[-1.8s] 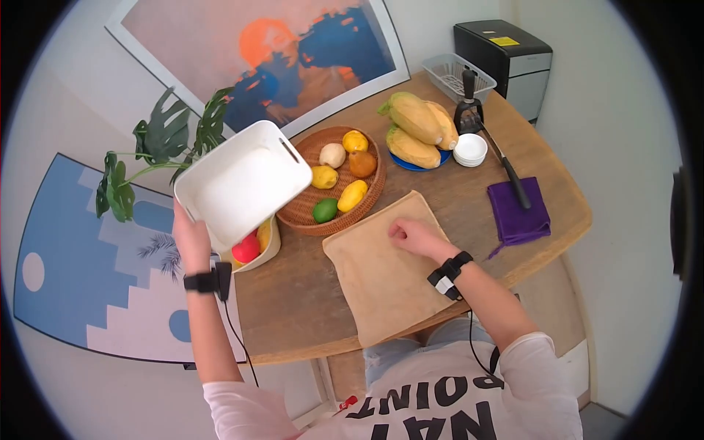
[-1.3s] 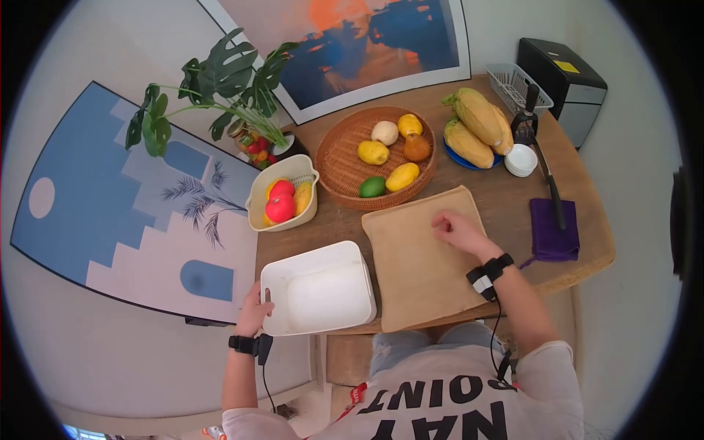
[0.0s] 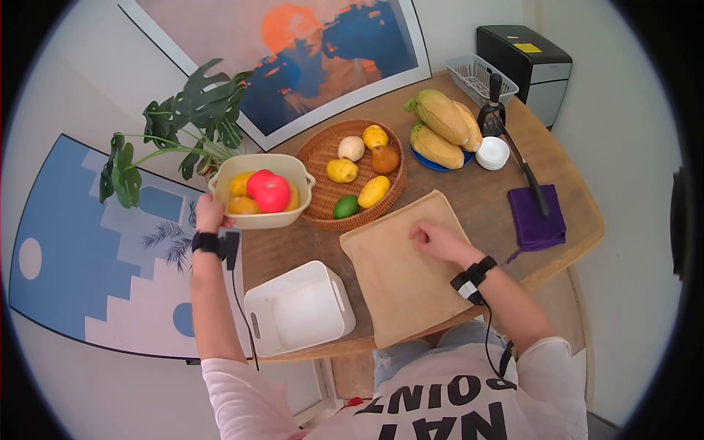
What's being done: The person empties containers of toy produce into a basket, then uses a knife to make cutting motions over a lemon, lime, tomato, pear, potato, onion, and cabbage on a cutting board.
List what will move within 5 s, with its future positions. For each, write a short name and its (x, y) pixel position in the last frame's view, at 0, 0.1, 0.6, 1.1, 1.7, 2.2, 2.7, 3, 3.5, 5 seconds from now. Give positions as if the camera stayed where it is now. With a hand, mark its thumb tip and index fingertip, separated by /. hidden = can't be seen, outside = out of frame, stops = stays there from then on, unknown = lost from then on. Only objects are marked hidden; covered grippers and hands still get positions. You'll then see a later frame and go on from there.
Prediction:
white plastic bin: (299, 308) (299, 308) (299, 308) (299, 308) (299, 308) (301, 295) (287, 297) stops
cream colander basket: (261, 192) (268, 185) (277, 127) (246, 203) (259, 235) stops
red toy tomato: (273, 195) (311, 193) (336, 188) stops
red toy tomato: (260, 183) (272, 177) (314, 142) stops
yellow oval toy potato: (292, 198) (287, 203) (313, 194) stops
golden-yellow toy fruit: (242, 207) (254, 197) (318, 164) stops
left hand: (220, 201)/(226, 201) (231, 180)/(230, 179) (263, 155)/(260, 124) (219, 243)/(216, 231) (285, 301)/(275, 262) (265, 278)/(270, 265) (298, 284)/(283, 257) (387, 285)/(382, 272) (392, 287)/(392, 281) (401, 283)/(392, 271)
right hand: (419, 246)/(415, 238) (419, 244)/(415, 237) (421, 246)/(413, 240) (421, 248)/(413, 239) (420, 250)/(412, 239) (419, 252)/(412, 239) (402, 297)/(448, 282) outside/(498, 427) (473, 224)/(485, 213) (544, 204)/(552, 196)

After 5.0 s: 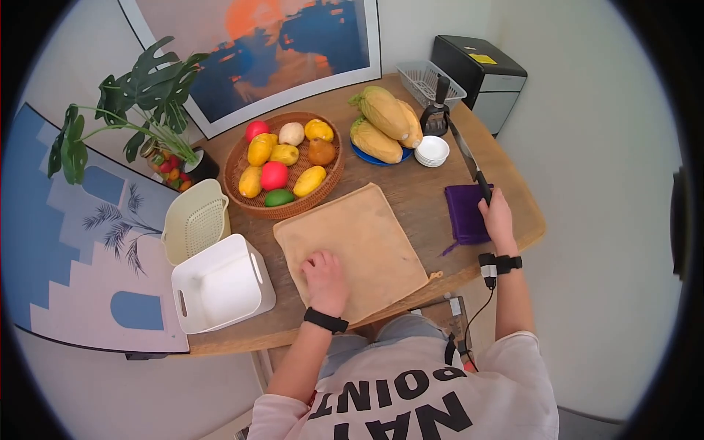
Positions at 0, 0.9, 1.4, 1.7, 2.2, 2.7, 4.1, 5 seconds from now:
black-handled kitchen knife: (474, 165) (364, 217) (358, 222) (360, 221) (362, 223) (364, 227) (362, 260) (364, 259)
yellow toy lemon: (309, 180) (309, 180) (309, 180) (315, 176) (305, 168) (325, 261) (332, 270) (337, 283)
left hand: (335, 273)/(325, 260) (330, 284)/(328, 270) (298, 262)/(285, 240) (311, 185)/(304, 171) (317, 178)/(292, 166) (329, 280)/(312, 251) (337, 286)/(320, 263) (345, 294)/(326, 271)
right hand: (482, 200)/(490, 194) (388, 252)/(396, 248) (375, 258)/(388, 254) (377, 259)/(387, 256) (377, 257)/(387, 259) (378, 257)/(386, 255) (389, 287)/(396, 280) (393, 288)/(404, 283)

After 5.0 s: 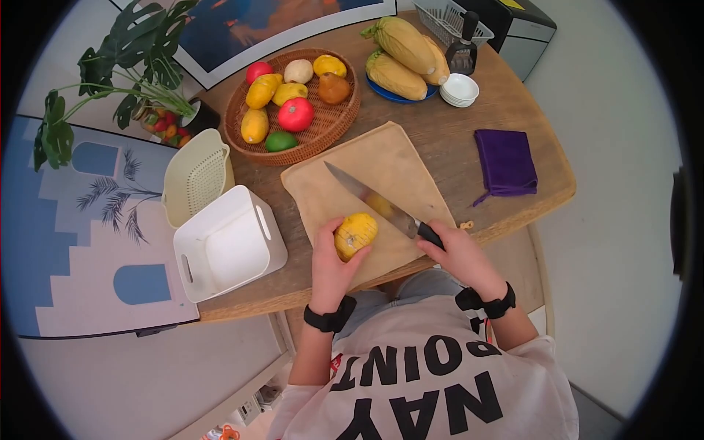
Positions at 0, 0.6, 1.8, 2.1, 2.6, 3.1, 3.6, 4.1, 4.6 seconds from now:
black-handled kitchen knife: (387, 209) (376, 197) (376, 214) (368, 206) (363, 208) (364, 207) (358, 208) stops
yellow toy lemon: (355, 235) (359, 217) (362, 213) (360, 206) (355, 207) (354, 211) stops
left hand: (365, 249)/(343, 223) (358, 233)/(350, 202) (362, 213)/(355, 213) (360, 211)/(352, 212) (358, 213)/(351, 214) (356, 219)/(347, 216) (352, 217)/(343, 217) (349, 218)/(340, 218) (350, 223)/(341, 221)
right hand: (420, 244)/(432, 237) (416, 233)/(416, 220) (408, 246)/(406, 227) (406, 243)/(408, 227) (401, 245)/(403, 229) (401, 246)/(403, 231) (395, 248)/(395, 232) (394, 250)/(396, 235) (392, 251)/(398, 239)

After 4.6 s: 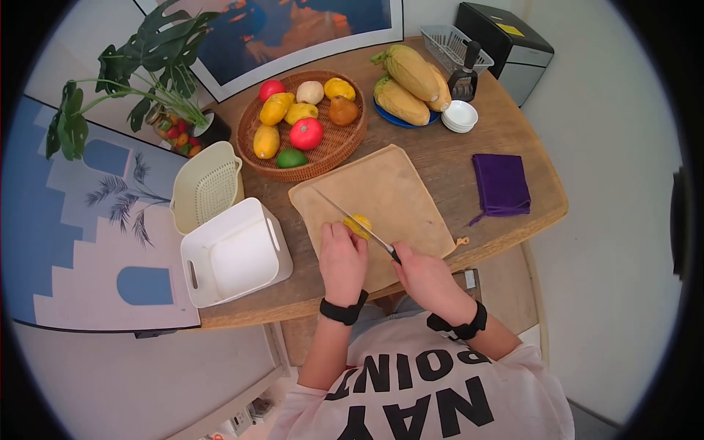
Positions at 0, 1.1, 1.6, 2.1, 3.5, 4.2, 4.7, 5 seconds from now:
black-handled kitchen knife: (363, 228) (355, 232) (352, 234) (350, 237) (393, 209) (376, 211) (368, 214) (364, 219)
left hand: (356, 238)/(348, 236) (353, 243)/(344, 241) (347, 247)/(339, 247) (344, 248)/(336, 249) (350, 245)/(340, 214) (359, 225)/(349, 219) (351, 224)/(345, 221) (347, 225)/(341, 224)
right hand: (395, 265)/(400, 254) (392, 267)/(395, 256) (391, 269)/(394, 257) (391, 274)/(395, 263) (415, 248)/(422, 239) (402, 255)/(406, 241) (396, 250)/(401, 240) (392, 253)/(397, 243)

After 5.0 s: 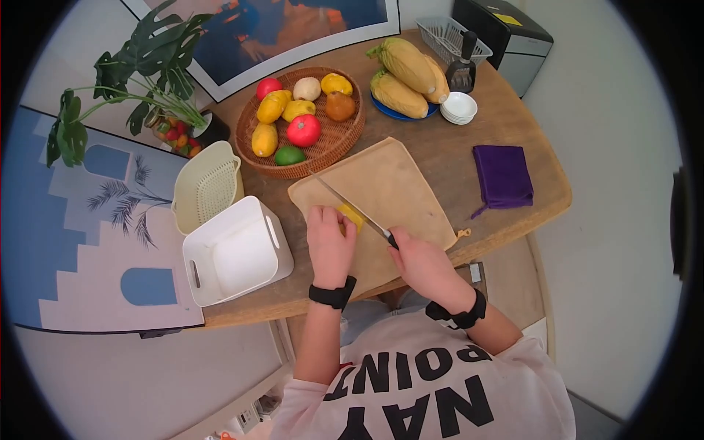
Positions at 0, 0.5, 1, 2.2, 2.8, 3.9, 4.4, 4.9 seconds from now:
black-handled kitchen knife: (362, 214) (357, 212) (347, 216) (375, 204) (377, 210) (361, 216) (361, 222) (356, 222)
left hand: (345, 220)/(339, 219) (344, 231)/(336, 228) (339, 234)/(331, 234) (352, 233)/(341, 219) (360, 226)/(353, 225) (357, 229)/(349, 228) stops
right hand: (391, 248)/(396, 237) (392, 252)/(399, 245) (384, 255)/(391, 246) (407, 244)/(411, 234) (405, 243)/(409, 233) (395, 254)/(398, 242) (397, 250)/(400, 240) (395, 248)/(399, 241)

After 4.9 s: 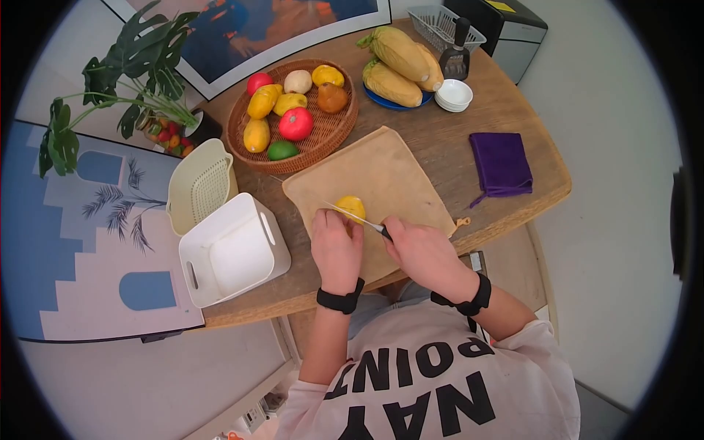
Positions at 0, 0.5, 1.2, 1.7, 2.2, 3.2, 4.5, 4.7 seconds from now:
black-handled kitchen knife: (352, 216) (350, 212) (345, 208) (343, 208) (342, 207) (369, 176) (343, 190) (338, 192)
yellow toy lemon: (350, 209) (349, 209) (349, 209) (350, 209) (349, 210) (341, 205) (338, 190) (337, 189)
left hand: (352, 224)/(343, 224) (349, 224)/(341, 225) (347, 223)/(338, 225) (347, 223)/(339, 225) (353, 224)/(339, 220) (348, 222)/(330, 209) (340, 207)/(333, 204) (338, 209)/(332, 206)
right hand: (392, 240)/(397, 234) (392, 237)/(398, 230) (388, 235)/(396, 228) (386, 235)/(392, 227) (384, 230)/(389, 220) (399, 209)/(402, 193) (377, 212)/(385, 206) (376, 214)/(384, 208)

